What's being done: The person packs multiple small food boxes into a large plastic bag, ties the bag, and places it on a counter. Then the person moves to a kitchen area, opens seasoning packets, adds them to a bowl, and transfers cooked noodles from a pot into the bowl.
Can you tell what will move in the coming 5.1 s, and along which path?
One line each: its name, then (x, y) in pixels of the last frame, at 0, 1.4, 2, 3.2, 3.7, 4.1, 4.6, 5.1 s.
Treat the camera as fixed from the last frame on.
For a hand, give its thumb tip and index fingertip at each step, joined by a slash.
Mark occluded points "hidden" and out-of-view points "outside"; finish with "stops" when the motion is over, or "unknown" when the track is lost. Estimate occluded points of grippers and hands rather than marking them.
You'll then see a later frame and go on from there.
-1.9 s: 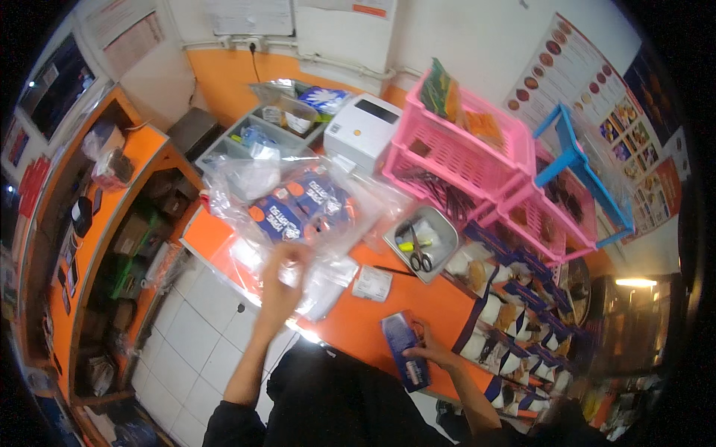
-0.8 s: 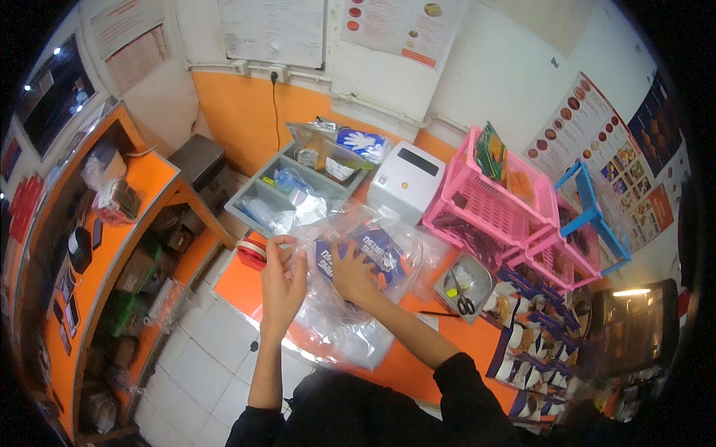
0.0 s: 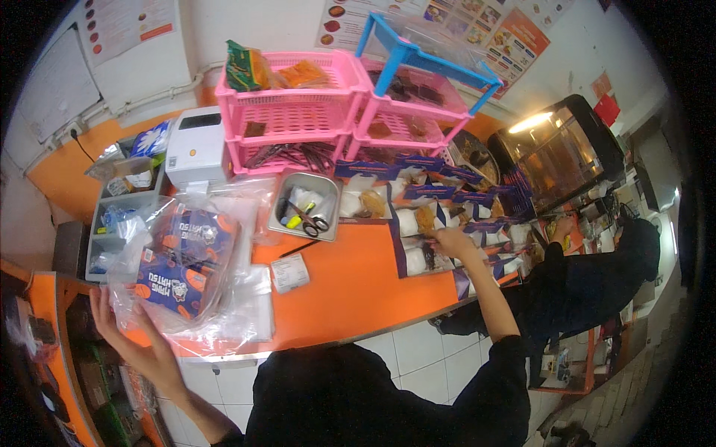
large clear plastic bag: (179, 263) (179, 263) (179, 263) (160, 287) (191, 264) (191, 255) (190, 262) (178, 265)
blue and orange food box: (423, 255) (355, 322) (351, 318) (223, 247) (153, 246) (151, 235) (188, 230) (191, 243)
left hand: (132, 305)/(102, 289) (328, 335)/(317, 309) (332, 293)/(317, 301) (179, 262)/(167, 251) (150, 244)/(139, 205) (146, 232)/(127, 180) (142, 235)/(121, 180) (119, 233)/(109, 205)
right hand: (436, 247)/(431, 233) (398, 351)/(378, 330) (378, 310)/(374, 297) (270, 205)/(238, 210) (164, 217)/(162, 211) (188, 245)/(151, 195) (202, 239)/(182, 195) (225, 158)/(215, 138)

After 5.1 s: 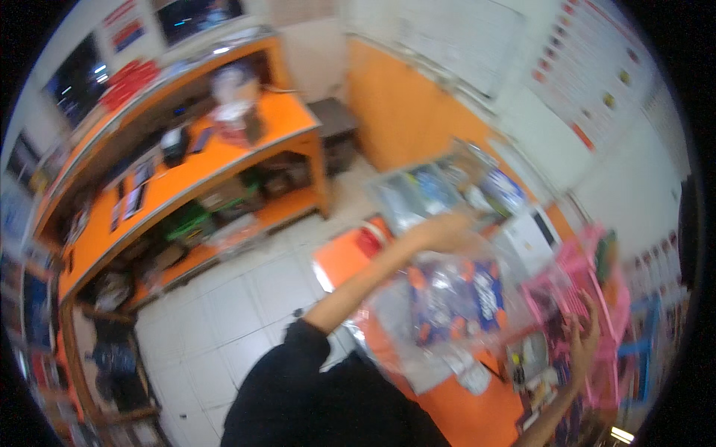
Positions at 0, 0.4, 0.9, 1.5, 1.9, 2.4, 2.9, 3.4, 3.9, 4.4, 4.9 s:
blue and orange food box: outside outside outside (483, 438) (467, 441) (459, 435) (459, 433) (455, 431) (451, 429) (483, 439) (504, 265)
left hand: (472, 240)/(480, 210) (344, 220)/(357, 195) (507, 403)/(519, 404) outside outside/(449, 443) (453, 420)/(458, 404) (471, 409)/(472, 404) (470, 404)/(465, 392) (469, 413)/(457, 406) (502, 400)/(496, 393) (413, 279)/(406, 258)
right hand: (572, 314)/(578, 294) outside/(553, 443) outside outside/(505, 439) outside outside outside/(458, 444) (467, 445)/(481, 442) outside/(478, 435) (481, 446)/(501, 413) (513, 270)/(516, 248)

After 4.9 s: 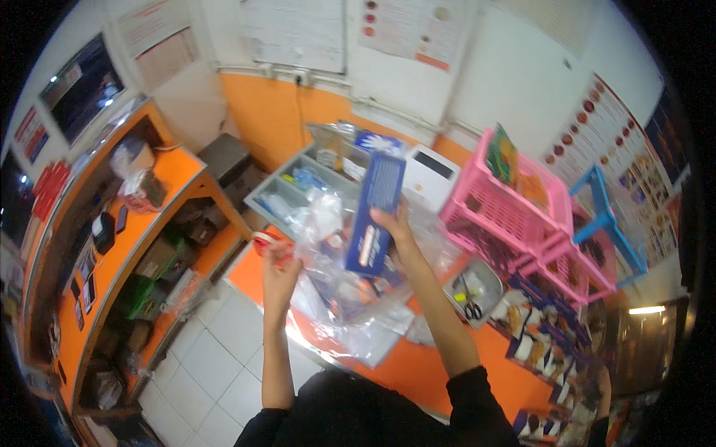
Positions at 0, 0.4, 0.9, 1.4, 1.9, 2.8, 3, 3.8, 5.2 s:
large clear plastic bag: (352, 268) (341, 269) (338, 266) (351, 267) (356, 265) (486, 374) (488, 380) (439, 367) (473, 374)
blue and orange food box: (380, 258) (380, 258) (380, 258) (380, 258) (418, 301) (485, 379) (483, 381) (455, 360) (478, 376)
blue and orange food box: (375, 215) (352, 253) (361, 257) (343, 284) (361, 259) (478, 375) (475, 377) (412, 359) (442, 371)
blue and orange food box: (535, 425) (535, 425) (535, 425) (535, 425) (535, 425) (535, 425) (535, 425) (535, 425) (516, 405)
left hand: (301, 260)/(291, 245) (289, 256)/(291, 242) (294, 246)/(292, 225) (307, 231)/(308, 212) (291, 193)/(297, 175) (502, 339)/(504, 321) (504, 347)/(507, 330) (382, 352)/(388, 351) (495, 437)/(510, 416)
right hand: (377, 215)/(392, 195) (348, 293)/(362, 229) (364, 295)/(358, 236) (334, 291)/(340, 262) (477, 214)/(466, 212) (562, 392)/(570, 381) (510, 389)/(510, 376) (438, 385)/(451, 366) (531, 414)/(532, 408)

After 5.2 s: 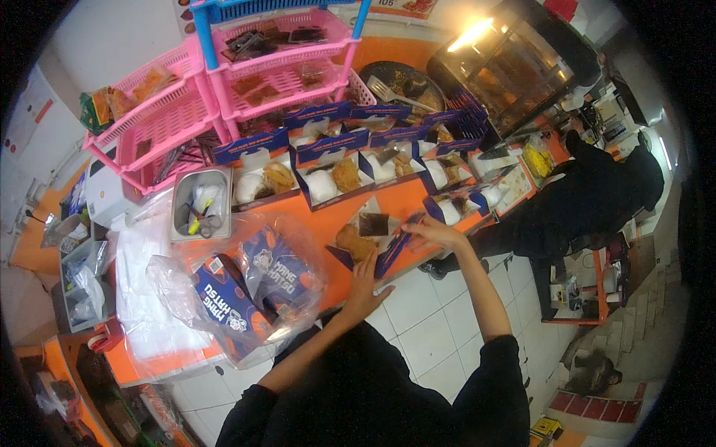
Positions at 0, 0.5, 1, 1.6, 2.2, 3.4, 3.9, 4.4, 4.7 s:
large clear plastic bag: (241, 288) (241, 288) (241, 288) (241, 288) (241, 288) (229, 302) (247, 298) (259, 284) (249, 284)
blue and orange food box: (373, 240) (384, 284) (383, 258) (378, 262) (368, 236) (296, 268) (266, 260) (263, 271) (263, 271)
left hand: (391, 286)/(379, 256) (362, 316)/(351, 284) (345, 257)/(336, 252) (354, 249)/(339, 251) (359, 283)/(333, 270) (248, 326)/(205, 302) (313, 306)/(301, 283) (308, 277)/(301, 260) (268, 314)/(242, 285)
right hand: (407, 230)/(406, 220) (429, 307)/(419, 280) (418, 265)/(400, 248) (402, 238)/(399, 236) (400, 218)/(380, 211) (277, 254)/(266, 221) (279, 245)/(278, 225) (342, 231)/(338, 220) (327, 156)/(323, 145)

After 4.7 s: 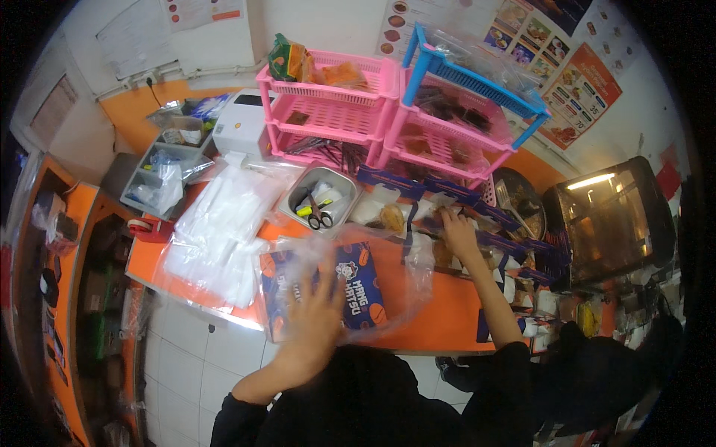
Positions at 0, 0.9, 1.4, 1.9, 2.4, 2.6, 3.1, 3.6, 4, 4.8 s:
large clear plastic bag: (341, 288) (334, 286) (334, 286) (334, 286) (334, 286) (334, 286) (334, 286) (334, 286) (334, 286) (301, 298)
blue and orange food box: (439, 248) (418, 339) (418, 353) (418, 333) (424, 333) (425, 335) (423, 336) (457, 322) (459, 321) (361, 232)
left hand: (340, 319)/(338, 285) (406, 374)/(421, 354) (393, 376)/(394, 354) (407, 309)/(403, 304) (415, 307)/(410, 308) (416, 311)/(412, 312) (424, 320)/(414, 311) (452, 345)/(440, 323) (434, 363)/(438, 338) (253, 299)/(242, 301)
right hand: (444, 229)/(445, 219) (454, 363)/(457, 334) (453, 379)/(456, 352) (452, 345)/(448, 326) (461, 327)/(461, 319) (462, 332)/(463, 323) (455, 328)/(455, 325) (475, 329)/(465, 316) (478, 321)/(466, 306) (378, 229)/(384, 210)

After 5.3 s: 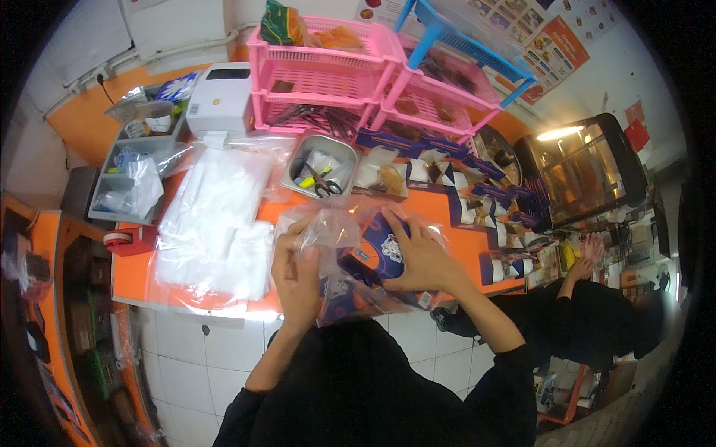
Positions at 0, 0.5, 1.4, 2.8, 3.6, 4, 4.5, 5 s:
blue and orange food box: (500, 267) (500, 267) (500, 267) (429, 300) (431, 300) (428, 300) (425, 297) (492, 264)
blue and orange food box: (468, 208) (468, 208) (455, 217) (470, 247) (470, 247) (470, 247) (470, 247) hidden
left hand: (307, 244)/(305, 241) (315, 274)/(288, 270) (448, 354)/(432, 343) (418, 334)/(424, 314) (422, 293)/(411, 281) (411, 286)/(400, 286) (432, 280)/(412, 287) (512, 279)/(500, 242)
right hand: (388, 286)/(385, 213) (357, 259)/(390, 198) (460, 199)/(457, 194) (465, 305)/(457, 287) (474, 306)/(446, 287) (461, 286)/(462, 270) (449, 308)/(449, 272) (511, 290)/(506, 237)

